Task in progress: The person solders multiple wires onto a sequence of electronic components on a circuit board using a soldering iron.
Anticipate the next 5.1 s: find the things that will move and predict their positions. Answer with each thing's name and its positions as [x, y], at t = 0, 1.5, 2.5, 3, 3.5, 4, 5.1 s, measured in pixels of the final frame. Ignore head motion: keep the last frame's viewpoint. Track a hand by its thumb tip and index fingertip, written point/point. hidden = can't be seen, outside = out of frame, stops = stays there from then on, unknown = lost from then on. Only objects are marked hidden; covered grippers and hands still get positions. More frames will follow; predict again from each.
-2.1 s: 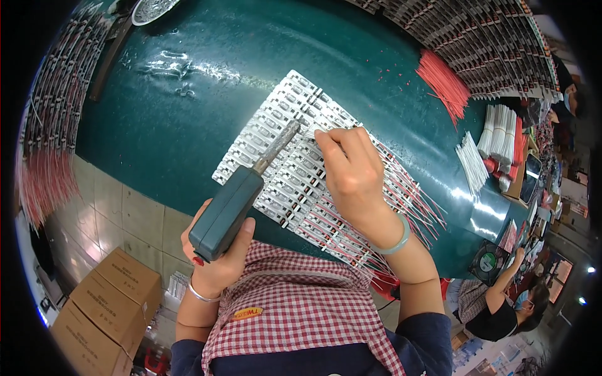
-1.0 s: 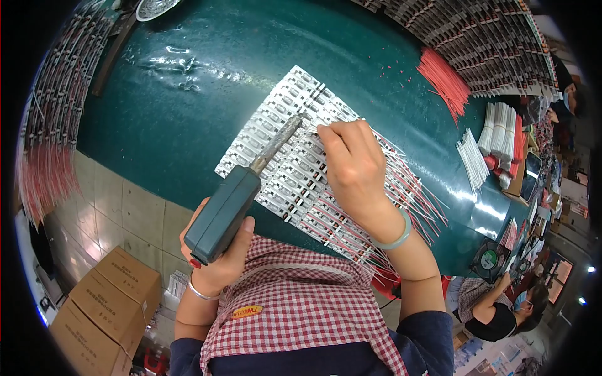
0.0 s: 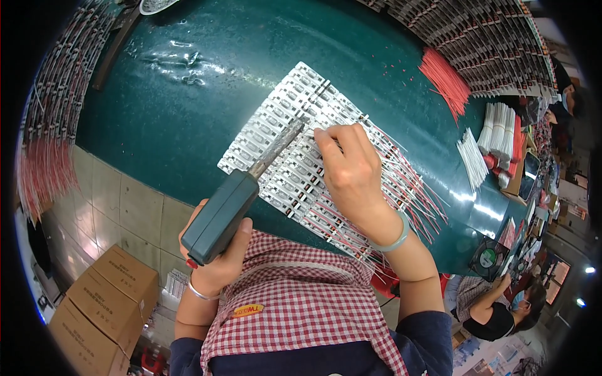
dark green soldering gun: [227, 207] [223, 210] [238, 213] [226, 220] [230, 222] [228, 223] [232, 226]
bunch of white wires: [313, 132] [308, 139] [302, 145] [303, 146] [298, 153] [297, 153] [293, 160]
left hand: [246, 223]/[234, 207] [241, 228]/[233, 216] [245, 230]/[236, 220] [240, 235]/[233, 221] [240, 237]/[231, 224] [240, 237]/[233, 228] [238, 239]/[231, 231]
right hand: [331, 148]/[322, 133] [322, 158]/[317, 140] [317, 163]/[313, 146] [319, 160]/[312, 145] [316, 167]/[305, 154] [317, 169]/[304, 153] [310, 178]/[302, 159]

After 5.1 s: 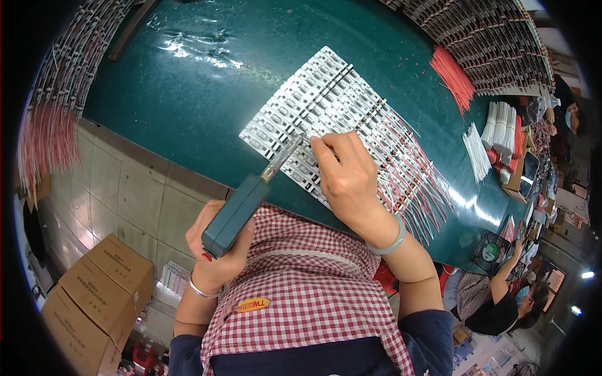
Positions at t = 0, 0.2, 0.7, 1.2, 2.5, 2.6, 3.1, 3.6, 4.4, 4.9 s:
dark green soldering gun: [242, 207] [234, 208] [230, 214] [237, 213] [234, 217] [227, 219] [204, 215] [209, 211] [222, 217] [233, 217]
bunch of white wires: [309, 140] [309, 139] [305, 144] [304, 144] [299, 151] [300, 151] hidden hidden hidden hidden
thin white wire: hidden hidden hidden hidden hidden hidden hidden [467, 137] [302, 158] [301, 158]
left hand: [247, 221]/[241, 211] [247, 224]/[239, 213] [243, 227]/[235, 213] [244, 226]/[237, 218] [240, 233]/[234, 223] [240, 235]/[234, 224] [226, 227]/[216, 211] [231, 224]/[222, 209] [239, 232]/[229, 220] [243, 232]/[235, 221]
right hand: [325, 160]/[318, 139] [324, 160]/[318, 140] [322, 159]/[313, 145] [321, 158]/[312, 145] [314, 167]/[308, 151] [315, 170]/[308, 151] [410, 142]/[412, 132] [467, 145]/[468, 144] [314, 169]/[309, 163] unknown

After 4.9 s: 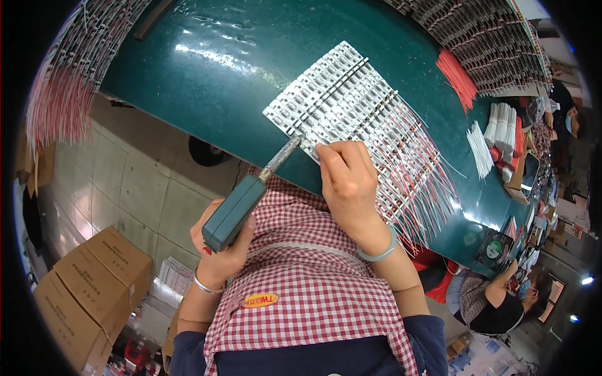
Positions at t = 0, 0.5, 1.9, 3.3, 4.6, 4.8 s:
dark green soldering gun: [240, 204] [239, 207] [233, 213] [218, 182] [218, 174] [213, 171]
thin white wire: [312, 148] [311, 148] [304, 148] [325, 182] hidden hidden
bunch of red wires: hidden hidden hidden hidden [460, 83] [446, 84]
left hand: [249, 221]/[242, 208] [249, 224]/[242, 211] [245, 228]/[238, 216] [247, 204]/[231, 176] [244, 193]/[227, 168] [245, 195]/[227, 167]

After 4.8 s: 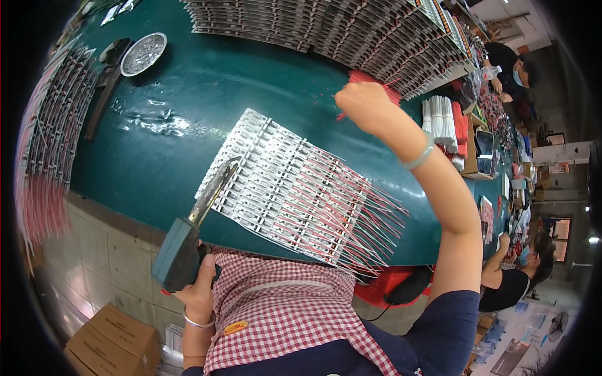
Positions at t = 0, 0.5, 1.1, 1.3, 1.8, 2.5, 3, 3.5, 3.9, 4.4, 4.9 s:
dark green soldering gun: [180, 244] [178, 239] [167, 208] [171, 207] [172, 208] [177, 208] [179, 203] [190, 200] [185, 195] [217, 177] [239, 177]
bunch of red wires: [362, 107] [360, 109] [361, 111] [362, 112] [364, 113] [378, 116] [375, 120] [368, 124] [352, 122] [318, 142] [319, 142]
left hand: [208, 258]/[189, 239] [204, 252]/[183, 232] [194, 232]/[179, 208] [199, 231]/[182, 206] [201, 233]/[183, 207] [201, 235]/[186, 206] [202, 233]/[196, 208] [211, 227]/[209, 206] [211, 223]/[199, 194] [236, 201]/[225, 184] [251, 195]/[243, 186]
right hand: [354, 108]/[351, 109] [344, 115]/[342, 116] [345, 126]/[343, 125] [345, 126]/[344, 125] [351, 133]/[348, 127] [356, 133]/[352, 126] [349, 130]/[349, 125] [351, 133]/[350, 132] [325, 130]/[319, 124] [297, 139]/[294, 133] [301, 141]/[291, 132]

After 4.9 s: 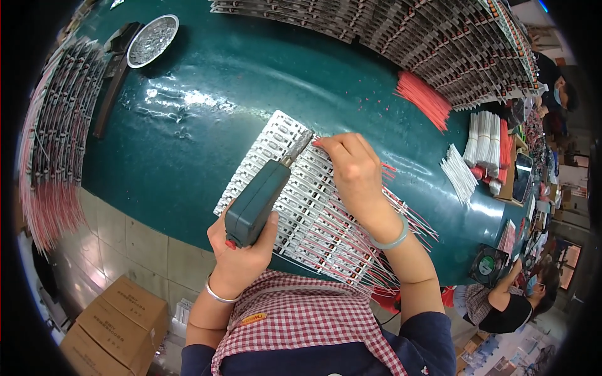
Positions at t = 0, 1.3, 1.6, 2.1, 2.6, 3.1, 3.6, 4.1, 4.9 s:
dark green soldering gun: [262, 195] [261, 196] [263, 196] [40, 247] [197, 192] [249, 205] [255, 205] [239, 214] [242, 213]
bunch of red wires: [355, 156] [353, 157] [353, 157] [351, 157] [358, 156] [348, 163] stops
left hand: [274, 217]/[265, 206] [271, 218]/[264, 206] [271, 217]/[262, 205] [71, 186]/[60, 174] [225, 215]/[208, 185] [264, 224]/[255, 213] [263, 222]/[257, 212] [256, 232]/[246, 222] [255, 230]/[246, 216]
right hand: [334, 152]/[324, 142] [334, 152]/[324, 141] [332, 155]/[324, 141] [328, 156]/[323, 143] [334, 160]/[329, 143] [326, 161]/[319, 150] [327, 162]/[319, 149] [327, 164]/[322, 152] [327, 167]/[322, 155]

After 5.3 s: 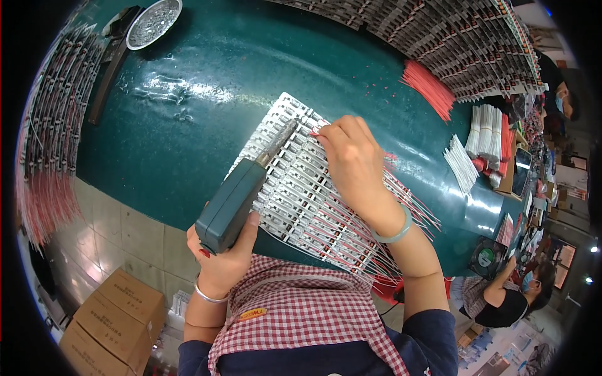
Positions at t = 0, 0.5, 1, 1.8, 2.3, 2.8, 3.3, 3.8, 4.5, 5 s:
dark green soldering gun: [235, 196] [231, 198] [229, 197] [215, 202] [220, 200] [220, 199] [221, 195] [236, 198] [255, 198] [245, 201]
bunch of red wires: [354, 148] [346, 149] [350, 149] [347, 142] [378, 128] [417, 122] [415, 125] [353, 156] stops
left hand: [256, 216]/[241, 202] [251, 217]/[238, 207] [249, 217]/[237, 208] [236, 220]/[224, 213] [242, 222]/[228, 212] [240, 222]/[225, 211] [244, 218]/[233, 202] [257, 221]/[244, 207] [262, 217]/[255, 208] [259, 219]/[252, 208]
right hand: [332, 143]/[328, 138] [319, 133]/[320, 133] [326, 130]/[327, 125] [331, 128]/[331, 125] [374, 99]/[366, 105] [397, 113]/[392, 103] [388, 135]/[383, 130] [332, 146]/[326, 138] [328, 154]/[324, 140] [324, 152]/[325, 142]

